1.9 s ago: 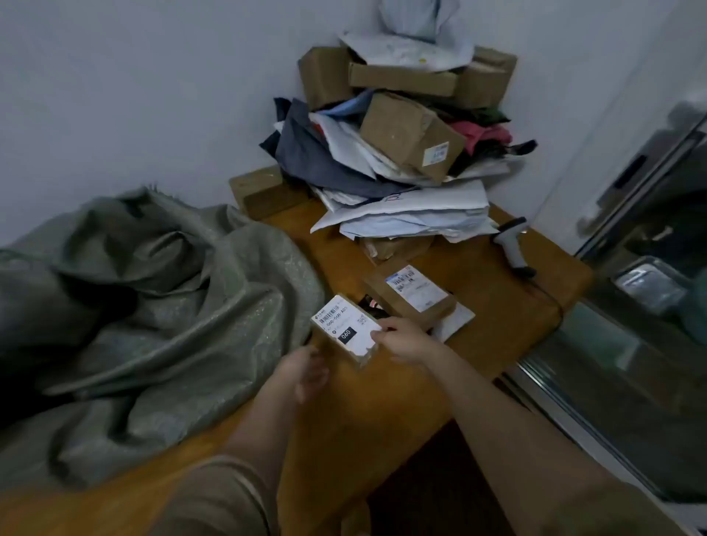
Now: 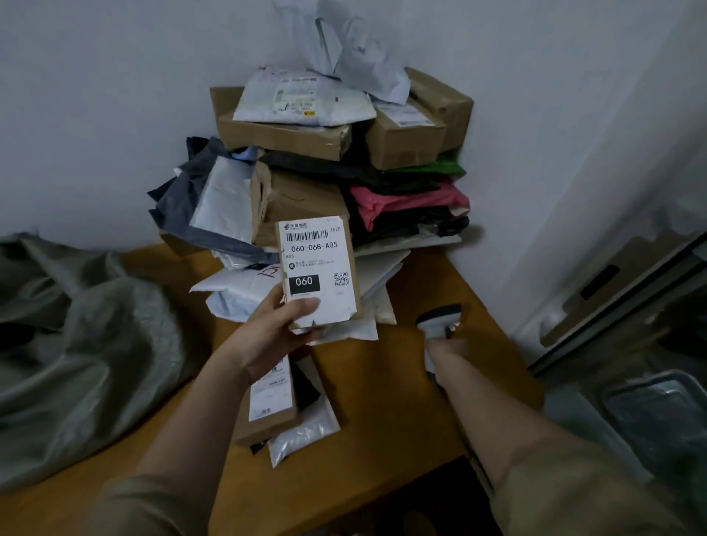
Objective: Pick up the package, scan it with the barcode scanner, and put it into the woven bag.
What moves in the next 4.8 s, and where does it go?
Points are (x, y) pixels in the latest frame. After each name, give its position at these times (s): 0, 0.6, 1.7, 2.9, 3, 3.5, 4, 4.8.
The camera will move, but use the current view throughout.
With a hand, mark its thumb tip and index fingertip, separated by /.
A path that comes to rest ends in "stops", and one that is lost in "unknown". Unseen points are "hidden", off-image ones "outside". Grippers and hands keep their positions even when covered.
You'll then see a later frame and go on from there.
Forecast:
small cardboard box with 060 label: (318, 271) (338, 266) (250, 338) (252, 367) (234, 380) outside outside outside
grey barcode scanner: hidden (436, 337) (532, 283) outside outside outside outside outside
left hand: (324, 307)/(320, 280) (359, 296)/(345, 280) (281, 403)/(255, 372) (307, 390)/(275, 398) (284, 399)/(262, 409) outside outside outside

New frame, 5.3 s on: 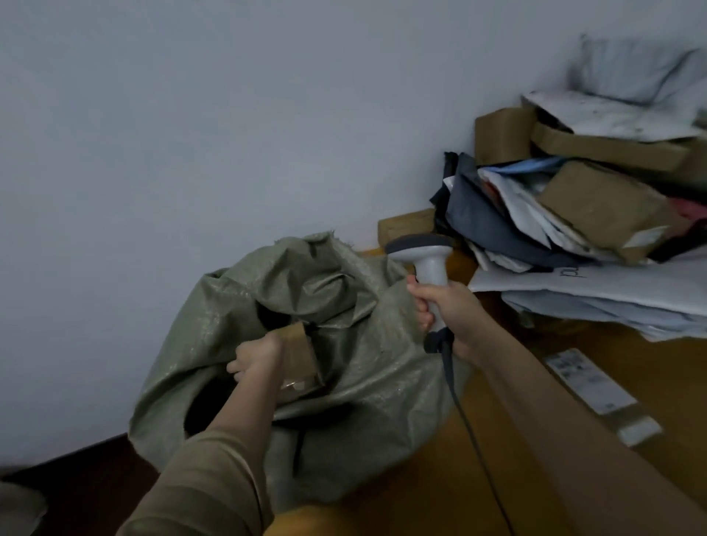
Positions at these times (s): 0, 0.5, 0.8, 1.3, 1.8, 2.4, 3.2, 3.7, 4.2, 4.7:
grey barcode scanner: (430, 275) outside outside outside outside outside outside outside outside (547, 229)
flat cardboard box with blue-and-white label: (585, 389) (585, 389) (585, 389) (590, 384) (660, 395) (674, 337) (667, 367) (646, 382) (490, 391) (383, 370)
left hand: (268, 338)/(255, 354) (518, 350)/(497, 357) (648, 396)/(641, 407) (629, 400)/(602, 404) (689, 418)/(690, 417) outside/(662, 356) (686, 404)/(640, 400) (658, 423)/(617, 425) (489, 414)/(465, 420) (341, 368)/(329, 387)
right hand: (404, 287)/(403, 281) outside outside outside outside outside outside outside outside (528, 246)/(541, 249)

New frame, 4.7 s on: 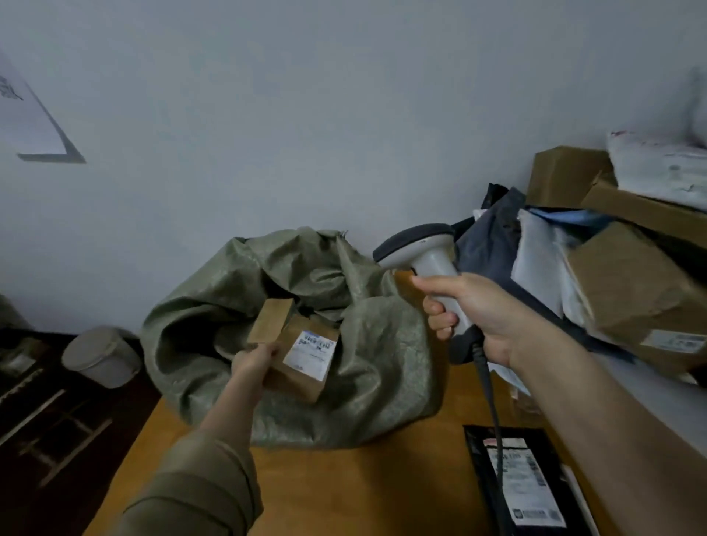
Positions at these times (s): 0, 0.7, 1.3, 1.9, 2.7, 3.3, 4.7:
grey barcode scanner: (434, 271) (496, 279) outside outside hidden hidden outside
flat cardboard box with blue-and-white label: (302, 356) (312, 324) (317, 332) stops
black plastic mailer: (524, 482) (524, 482) (523, 486) (520, 485) (473, 503) outside (411, 474)
left hand: (278, 342)/(267, 353) (324, 343)/(306, 331) (543, 489)/(525, 490) outside/(528, 527) outside outside outside
right hand: (408, 281)/(422, 288) (469, 285)/(470, 285) outside outside unknown

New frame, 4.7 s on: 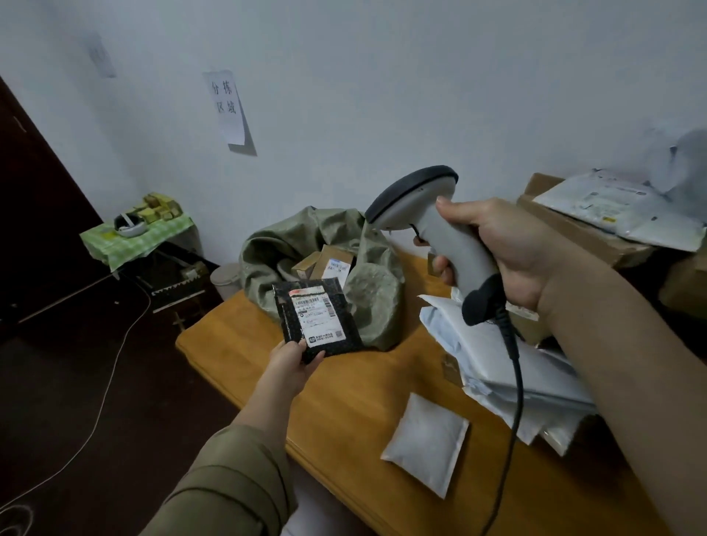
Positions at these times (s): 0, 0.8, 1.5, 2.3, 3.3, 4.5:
grey barcode scanner: (440, 230) (331, 223) (445, 282) (577, 396) (433, 323) (374, 265)
black plastic mailer: (317, 317) (289, 256) (290, 265) stops
small white padded mailer: (426, 443) (426, 443) (426, 443) (431, 424) (356, 302) (315, 288)
left hand: (310, 347)/(308, 340) (285, 273)/(286, 277) (385, 357)/(385, 359) (425, 426)/(430, 411) (345, 298)/(354, 293) (318, 301)/(282, 245)
right hand: (426, 200)/(413, 231) (319, 212)/(325, 223) (426, 269)/(432, 276) (539, 386)/(548, 382) (392, 321)/(433, 323) (370, 234)/(357, 265)

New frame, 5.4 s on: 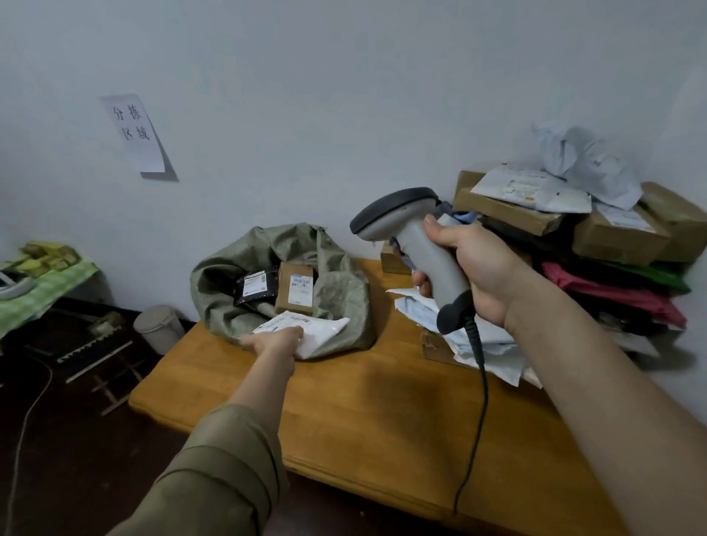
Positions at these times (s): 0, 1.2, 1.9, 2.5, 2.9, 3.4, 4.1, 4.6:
grey barcode scanner: (422, 245) (387, 217) outside outside outside (616, 152) (420, 214) (428, 204)
small white padded mailer: (300, 332) (253, 283) stops
crumpled pale grey mailer: (588, 164) (588, 164) (588, 164) (589, 169) (591, 160) (508, 158) (326, 260) (319, 284)
left hand: (304, 328)/(253, 339) (295, 257)/(285, 265) (496, 208)/(492, 198) (586, 112)/(555, 146) (562, 160)/(557, 164) (477, 183)/(477, 186) (317, 257)/(304, 272) (311, 283)/(285, 297)
right hand: (416, 217)/(401, 246) (388, 200)/(381, 218) outside/(703, 174) outside outside (581, 145)/(591, 160) (418, 192)/(408, 217) (423, 178)/(414, 209)

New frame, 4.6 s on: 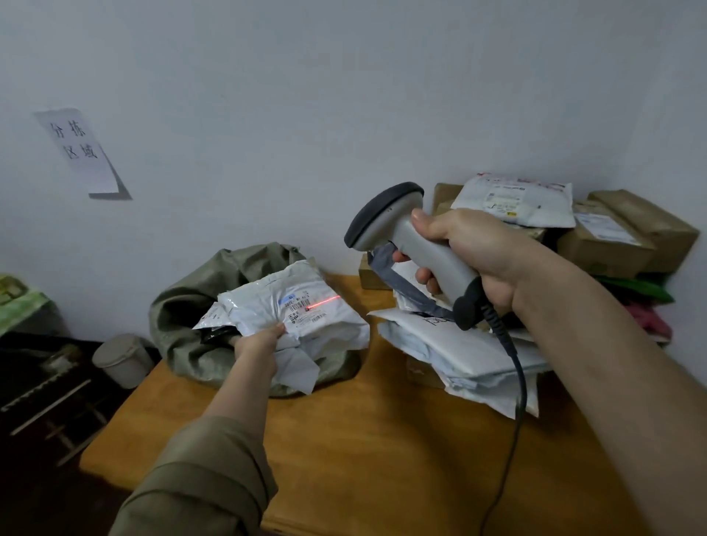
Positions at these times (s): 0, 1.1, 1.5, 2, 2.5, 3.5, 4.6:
grey barcode scanner: (414, 243) (467, 211) (360, 233) (337, 237) (414, 213) (694, 227) (582, 213)
crumpled pale grey mailer: (295, 316) (300, 330) (241, 321) (268, 298) (260, 296) stops
white mailer with red print: (515, 201) (515, 201) (515, 201) (515, 201) (515, 201) (526, 195) (472, 198)
left hand: (285, 319)/(257, 335) (290, 336)/(279, 350) (231, 315)/(219, 341) (272, 302)/(250, 316) (290, 269)/(277, 271) (495, 211)/(458, 205) (411, 190)/(423, 174)
right hand: (407, 214)/(398, 249) (461, 178)/(448, 207) (355, 211)/(347, 235) (336, 220)/(328, 238) (416, 193)/(401, 211) (706, 202)/(668, 215) (551, 200)/(586, 204)

